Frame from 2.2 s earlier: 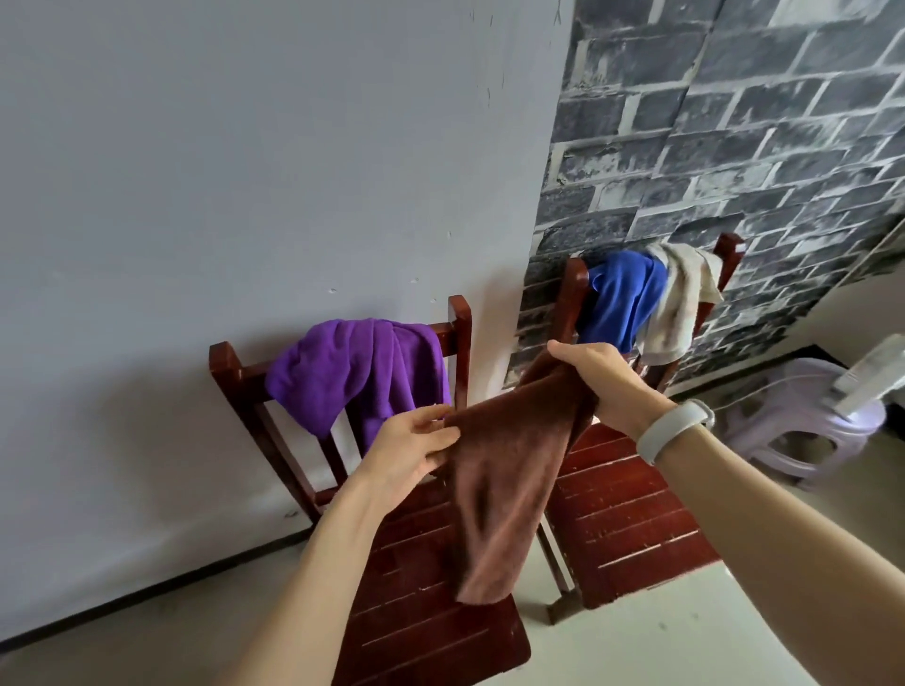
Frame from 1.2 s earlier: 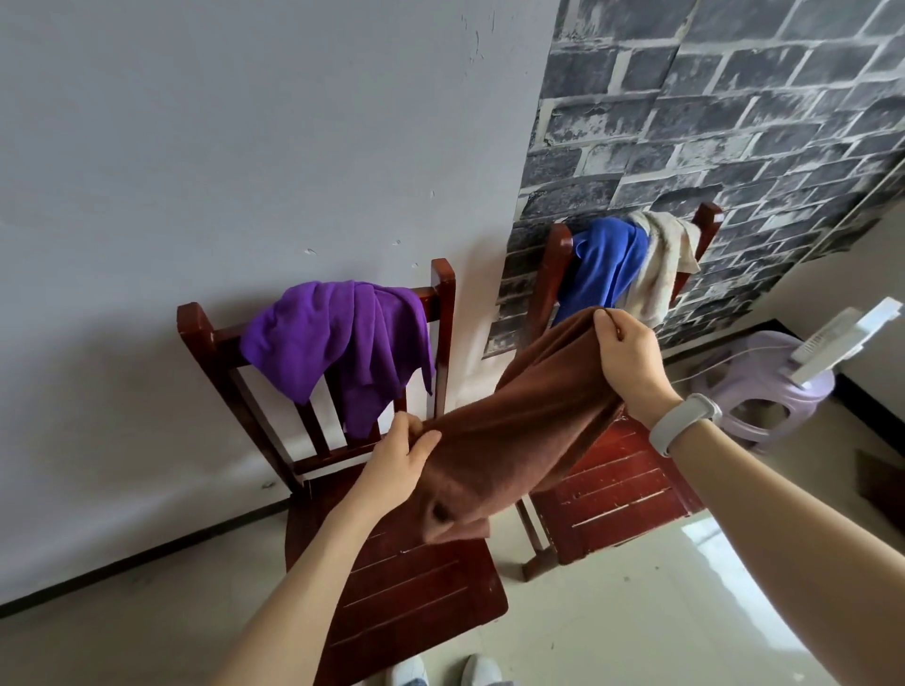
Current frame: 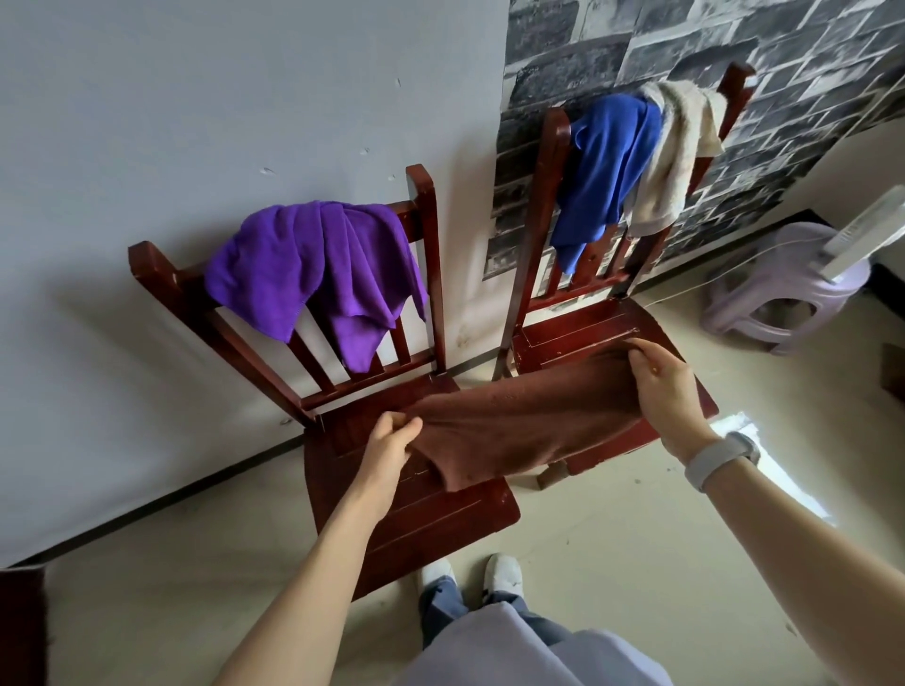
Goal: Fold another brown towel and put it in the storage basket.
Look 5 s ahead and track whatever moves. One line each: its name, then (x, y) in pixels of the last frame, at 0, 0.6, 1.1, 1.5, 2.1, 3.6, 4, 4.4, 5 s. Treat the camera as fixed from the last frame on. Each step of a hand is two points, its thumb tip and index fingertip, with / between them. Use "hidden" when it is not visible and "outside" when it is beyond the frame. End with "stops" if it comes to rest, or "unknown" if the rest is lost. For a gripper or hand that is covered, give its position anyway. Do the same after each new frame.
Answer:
brown towel: (523, 419) (518, 407) (520, 425) (496, 469) (466, 463) (409, 467) (410, 464) (406, 468) (406, 473)
left hand: (420, 421)/(424, 424) (415, 399)/(431, 392) (371, 417)/(380, 408) (365, 496)/(383, 481) (333, 527)/(333, 495) (344, 538)/(339, 540) (362, 560)/(353, 571) (333, 560)/(328, 567) (351, 593)/(347, 594)
right hand: (635, 349)/(618, 339) (642, 331)/(623, 319) (645, 346)/(624, 341) (612, 388)/(602, 386) (549, 424)/(536, 406) (491, 470)/(496, 461) (511, 508)/(521, 507) (506, 502)/(507, 504) (499, 528)/(497, 530)

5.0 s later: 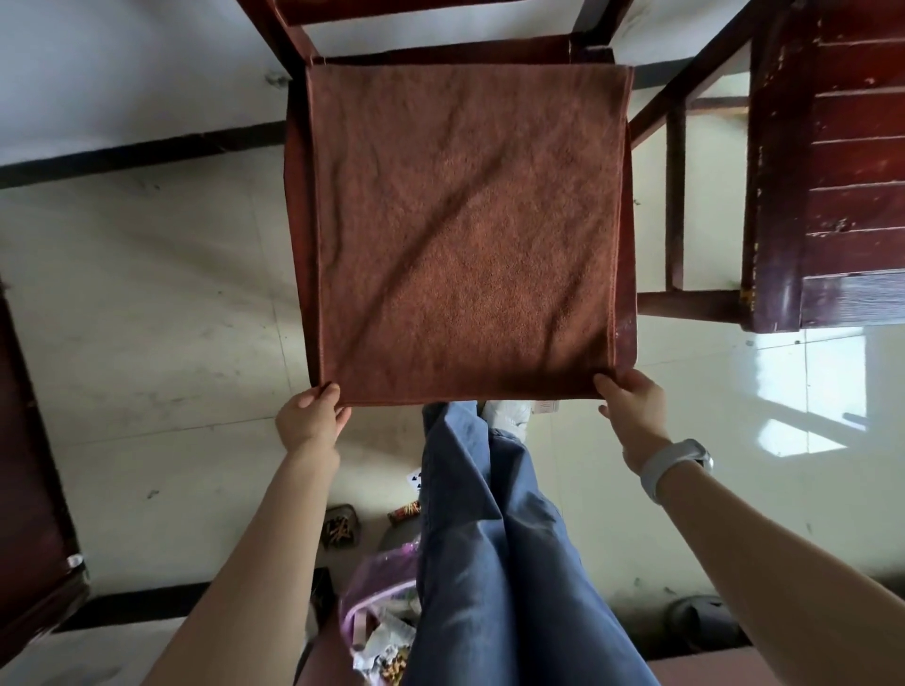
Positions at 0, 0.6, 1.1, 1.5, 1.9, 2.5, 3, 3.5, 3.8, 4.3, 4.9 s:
brown towel: (468, 235) (471, 234) (472, 236) (473, 234) (486, 238) (543, 285) (627, 325) (554, 332) (558, 321) (576, 428) (602, 532)
left hand: (339, 386)/(334, 383) (343, 381)/(338, 380) (344, 371)/(336, 373) (306, 353)/(298, 368) (211, 307)/(187, 318) (154, 350)/(39, 330) (101, 298)/(103, 282) (62, 297)/(53, 284) (54, 289)/(47, 277) (11, 473)/(33, 462) (162, 607)/(171, 598)
right hand: (595, 375)/(592, 378) (597, 364)/(599, 376) (594, 369)/(594, 385) (642, 329)/(628, 346) (792, 277)/(798, 276) outside outside outside outside outside outside

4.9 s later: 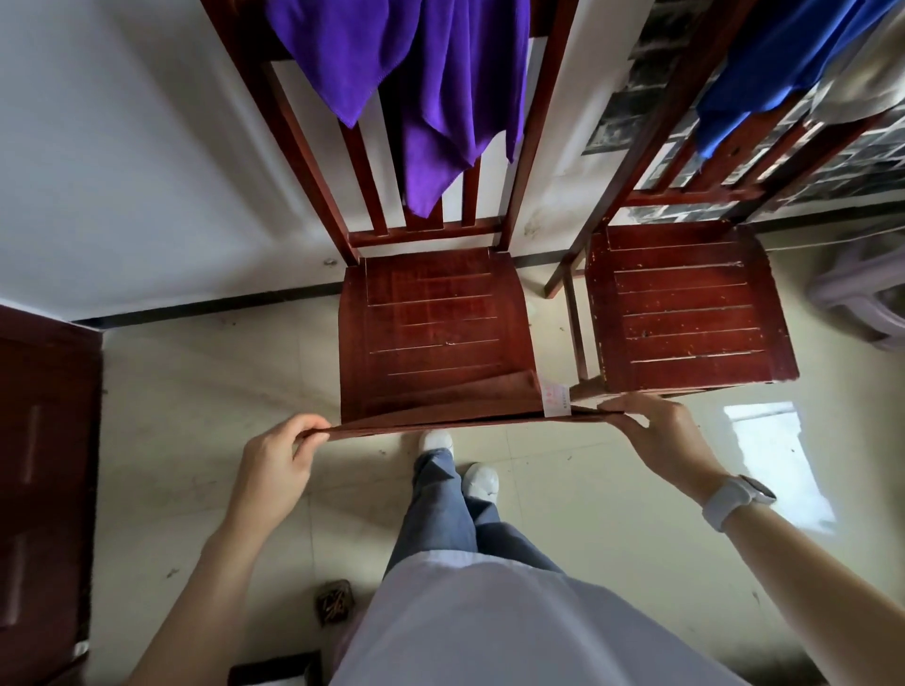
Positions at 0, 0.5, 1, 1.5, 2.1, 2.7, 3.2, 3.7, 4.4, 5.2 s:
brown towel: (464, 407) (450, 409) (430, 339) (430, 340) (432, 369) (437, 379) (437, 377) (436, 379) (437, 379) (398, 369)
left hand: (318, 438)/(324, 431) (303, 381)/(309, 374) (332, 277)/(336, 273) (334, 292)/(334, 286) (342, 416)/(345, 409) (353, 429)/(355, 432) (406, 393)/(400, 375) (417, 381)/(404, 347) (408, 402)/(396, 377) (350, 387)/(368, 385)
right hand: (609, 415)/(600, 407) (577, 354)/(571, 352) (523, 262)/(518, 259) (523, 279)/(518, 276) (525, 392)/(525, 397) (534, 418)/(529, 419) (477, 388)/(472, 370) (457, 371)/(455, 342) (520, 373)/(528, 377) (385, 360)/(384, 340)

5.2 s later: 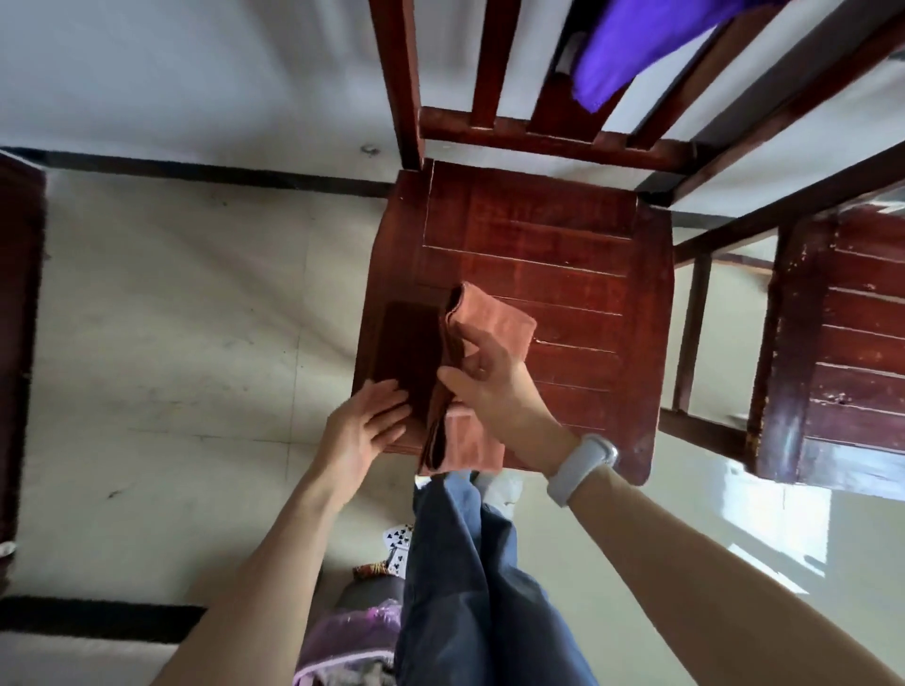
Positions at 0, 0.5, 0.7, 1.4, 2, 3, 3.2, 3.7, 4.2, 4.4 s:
brown towel: (460, 379) (444, 384) (429, 385) (437, 379) (462, 371) (548, 359) (683, 396) outside outside outside
left hand: (373, 382)/(401, 384) (388, 402)/(381, 385) (367, 410)/(362, 401) (407, 392)/(393, 345) (416, 342)/(409, 303) (493, 301)/(482, 287) (629, 324)/(613, 303) outside outside outside
right hand: (446, 369)/(449, 327) (441, 302)/(444, 299) (415, 304)/(417, 297) (448, 386)/(447, 341) (515, 385)/(530, 384) (622, 386)/(616, 380) (768, 429)/(777, 424) outside outside outside

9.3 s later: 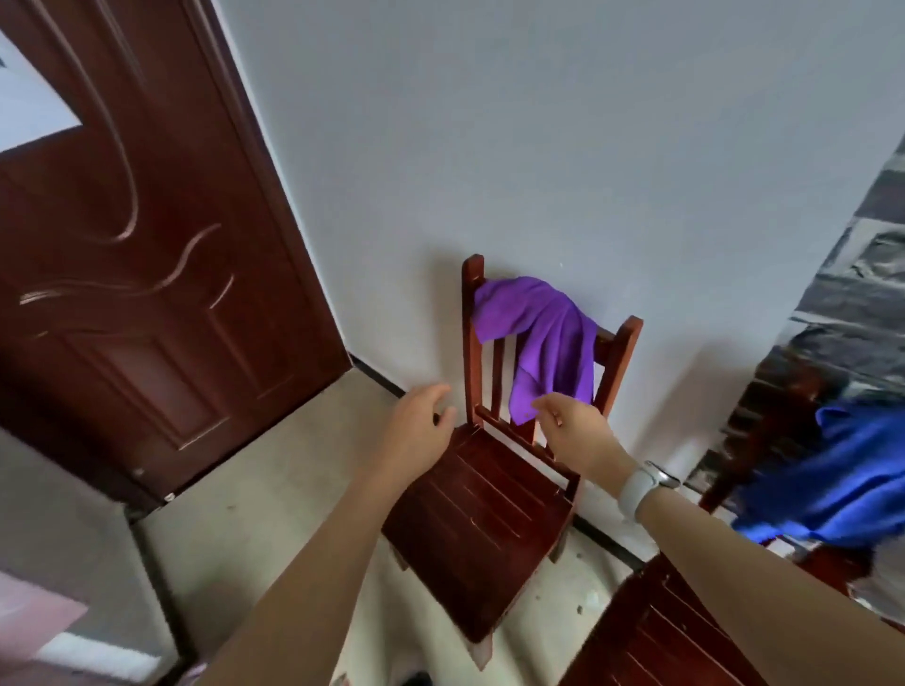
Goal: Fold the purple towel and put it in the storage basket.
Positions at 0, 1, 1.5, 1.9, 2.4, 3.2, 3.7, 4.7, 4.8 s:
purple towel: (542, 339) (535, 335) (446, 413) (476, 386) (499, 316) (496, 399) (517, 412) (511, 428) (512, 425)
left hand: (449, 401)/(448, 382) (496, 313)/(502, 313) (454, 317)/(464, 319) (469, 299)/(468, 308) (496, 247)/(502, 244) (476, 352)/(481, 359) (461, 342)/(470, 344) (454, 332)/(455, 334) (452, 332)/(456, 331)
right hand: (543, 410)/(535, 412) (572, 321)/(578, 317) (489, 388)/(488, 382) (555, 332)/(564, 325) (509, 305)/(502, 310) (549, 332)/(540, 333) (641, 377)/(625, 367) (661, 451)/(655, 443) (655, 452)/(672, 456)

